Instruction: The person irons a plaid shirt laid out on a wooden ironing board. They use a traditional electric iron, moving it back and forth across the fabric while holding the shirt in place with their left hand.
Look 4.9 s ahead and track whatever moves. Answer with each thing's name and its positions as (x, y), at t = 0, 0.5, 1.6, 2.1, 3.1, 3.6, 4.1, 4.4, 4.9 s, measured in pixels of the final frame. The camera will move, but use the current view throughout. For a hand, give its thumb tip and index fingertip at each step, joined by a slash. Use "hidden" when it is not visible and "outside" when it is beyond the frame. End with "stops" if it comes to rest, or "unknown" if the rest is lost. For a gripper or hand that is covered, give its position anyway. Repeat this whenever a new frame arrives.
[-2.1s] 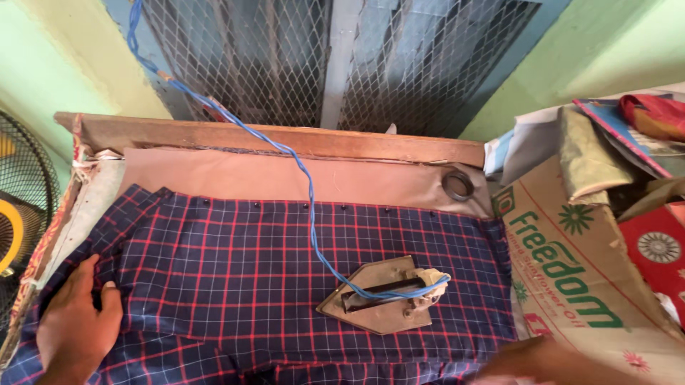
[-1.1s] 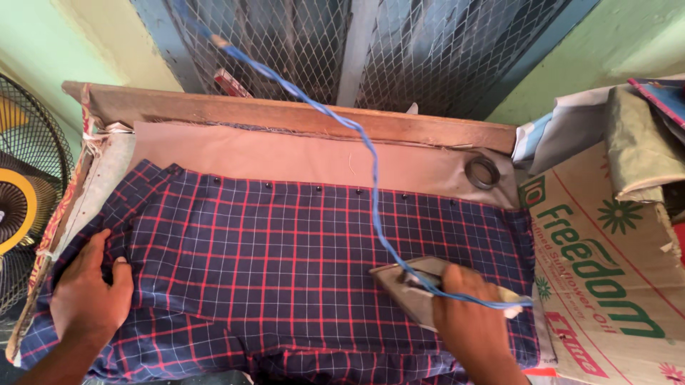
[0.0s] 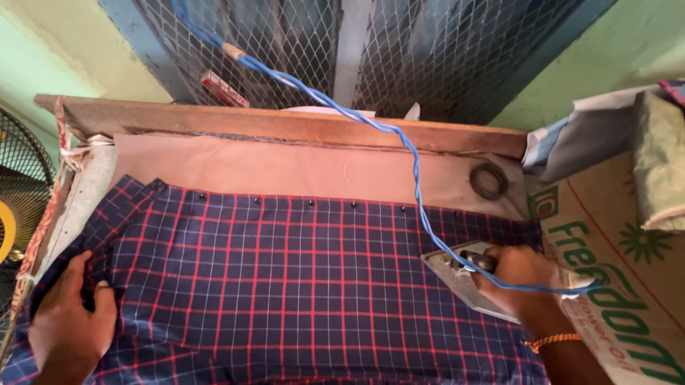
metal electric iron with blue cord: (495, 280) (490, 251) (362, 254) (313, 301) (392, 303) (308, 295) (252, 274) (234, 241) (221, 231)
left hand: (104, 283)/(86, 254) (102, 285)/(84, 253) (99, 285)/(80, 256) (95, 289)/(77, 259) (96, 287)/(69, 256) (119, 283)/(57, 259) (83, 287)/(63, 262) (65, 296)/(64, 263) (65, 291)/(69, 263)
right hand: (476, 269)/(485, 265) (473, 244)/(482, 241) (322, 258)/(339, 247) (269, 326)/(302, 310) (364, 313)/(381, 290) (249, 315)/(272, 289) (174, 290)/(212, 273) (150, 239)/(198, 235) (127, 241)/(183, 228)

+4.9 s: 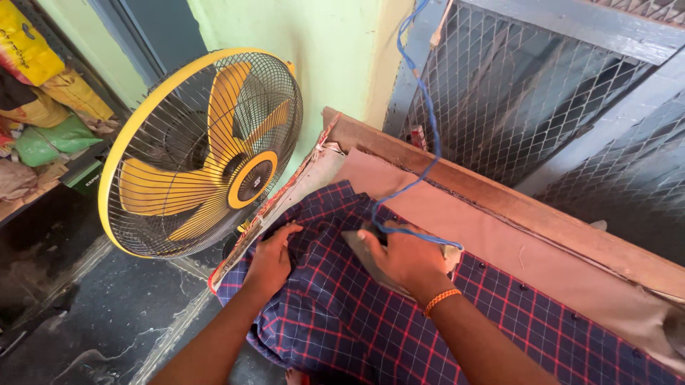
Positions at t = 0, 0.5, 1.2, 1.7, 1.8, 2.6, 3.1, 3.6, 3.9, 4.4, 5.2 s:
metal electric iron with blue cord: (397, 258) (387, 295) (372, 276) (379, 265) (382, 275) (448, 365) (390, 320) (355, 292) (363, 304) (433, 365) outside
left hand: (284, 244)/(298, 227) (279, 241)/(295, 227) (317, 283)/(299, 222) (324, 286)/(298, 223) (321, 285)/(298, 224) (325, 331)/(307, 252) (318, 340)/(305, 252) (318, 339)/(306, 251) (317, 340)/(307, 253) (313, 343)/(306, 253) (311, 341)/(305, 252)
right hand: (363, 234)/(388, 243) (349, 302)/(367, 288) (336, 253)/(364, 259) (344, 241)/(370, 245) (347, 253)/(373, 249) (411, 352)/(432, 343) (350, 315)/(366, 302) (313, 289)/(343, 281) (321, 298)/(347, 290) (390, 369)/(403, 346) outside

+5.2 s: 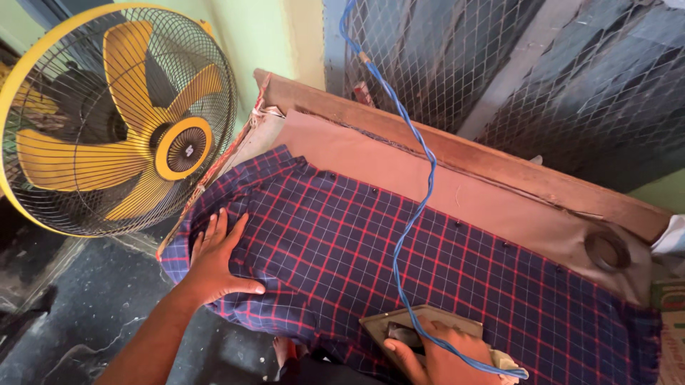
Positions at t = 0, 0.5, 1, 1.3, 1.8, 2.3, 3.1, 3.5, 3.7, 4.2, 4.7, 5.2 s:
metal electric iron with blue cord: (430, 345) (367, 298) (326, 267) (306, 251) (300, 249) (327, 263) (383, 296) (361, 289) (336, 276) (300, 246) (313, 257) (388, 308)
right hand: (391, 344)/(410, 321) (323, 300)/(338, 281) (280, 268)/(301, 256) (259, 251)/(288, 244) (262, 254)/(280, 222) (305, 269)/(308, 238) (355, 302)/(367, 273) (332, 295)/(344, 271) (307, 282)/(320, 261) (264, 250)/(279, 231) (278, 257)/(291, 238) (359, 309)/(373, 285)

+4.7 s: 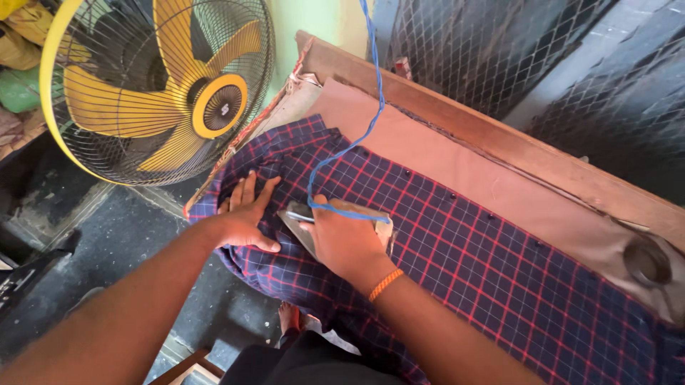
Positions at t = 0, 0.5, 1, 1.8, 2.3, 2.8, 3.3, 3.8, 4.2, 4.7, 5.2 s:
metal electric iron with blue cord: (338, 230) (409, 290) (440, 313) (384, 258) (355, 231) (335, 213) (343, 185) (350, 175) (375, 189) (423, 218) (469, 253)
left hand: (275, 256)/(277, 178) (275, 255)/(275, 178) (276, 255)/(274, 179) (278, 258)/(274, 180) (284, 253)/(280, 173) (284, 252)/(278, 174) (285, 254)/(278, 174) (284, 253)/(277, 174) (283, 252)/(277, 173) (293, 238)/(275, 176) (292, 242)/(276, 175)
right hand: (303, 225)/(318, 208) (380, 287)/(396, 266) (409, 310)/(427, 289) (352, 255)/(369, 236) (322, 230)/(340, 216) (303, 208)/(317, 198) (319, 172)/(332, 164) (328, 161)/(343, 152) (351, 172)/(369, 162) (398, 201)/(418, 197) (450, 228)/(467, 236)

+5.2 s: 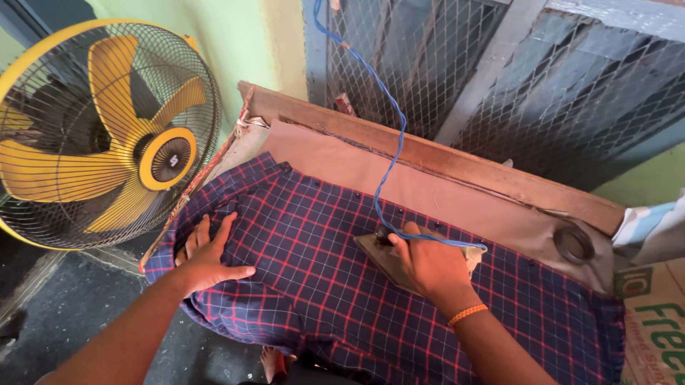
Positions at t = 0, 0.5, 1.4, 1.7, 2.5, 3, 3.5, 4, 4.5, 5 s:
metal electric iron with blue cord: (414, 259) (465, 287) (537, 382) outside outside (449, 354) (386, 327) (347, 303) (320, 280) (317, 272)
left hand: (254, 277)/(231, 214) (255, 275)/(233, 213) (255, 277)/(236, 215) (255, 278)/(235, 216) (256, 273)/(234, 216) (256, 275)/(233, 217) (252, 271)/(232, 218) (247, 268)/(232, 217) (243, 261)/(232, 216) (251, 256)/(232, 214)
right hand: (393, 239)/(411, 243) (458, 268)/(458, 262) (541, 347)/(542, 358) (540, 367)/outside (502, 361)/(507, 375) (436, 333)/(447, 345) (372, 311)/(382, 313) (333, 286)/(343, 297) (298, 255)/(310, 262) (299, 248)/(313, 260)

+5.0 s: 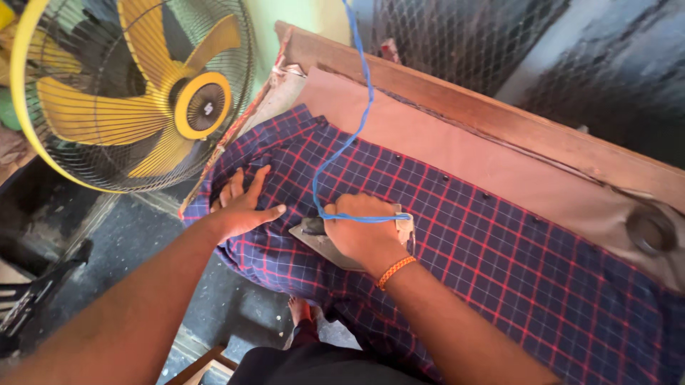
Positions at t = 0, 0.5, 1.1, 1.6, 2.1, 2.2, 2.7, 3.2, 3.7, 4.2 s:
metal electric iron with blue cord: (351, 234) (418, 297) outside outside outside outside outside outside outside (561, 375)
left hand: (283, 211)/(265, 167) (274, 193)/(265, 166) (259, 186)/(267, 174) (260, 190)/(271, 179) (251, 181)/(253, 174) (250, 179)/(254, 173) (284, 190)/(252, 173) (276, 189)/(253, 177) stops
right hand: (333, 208)/(347, 221) (403, 266)/(411, 280) (556, 363)/(555, 373) outside outside outside outside/(602, 384) (605, 368)/(609, 359) (577, 340)/(578, 326) (548, 323)/(545, 334)

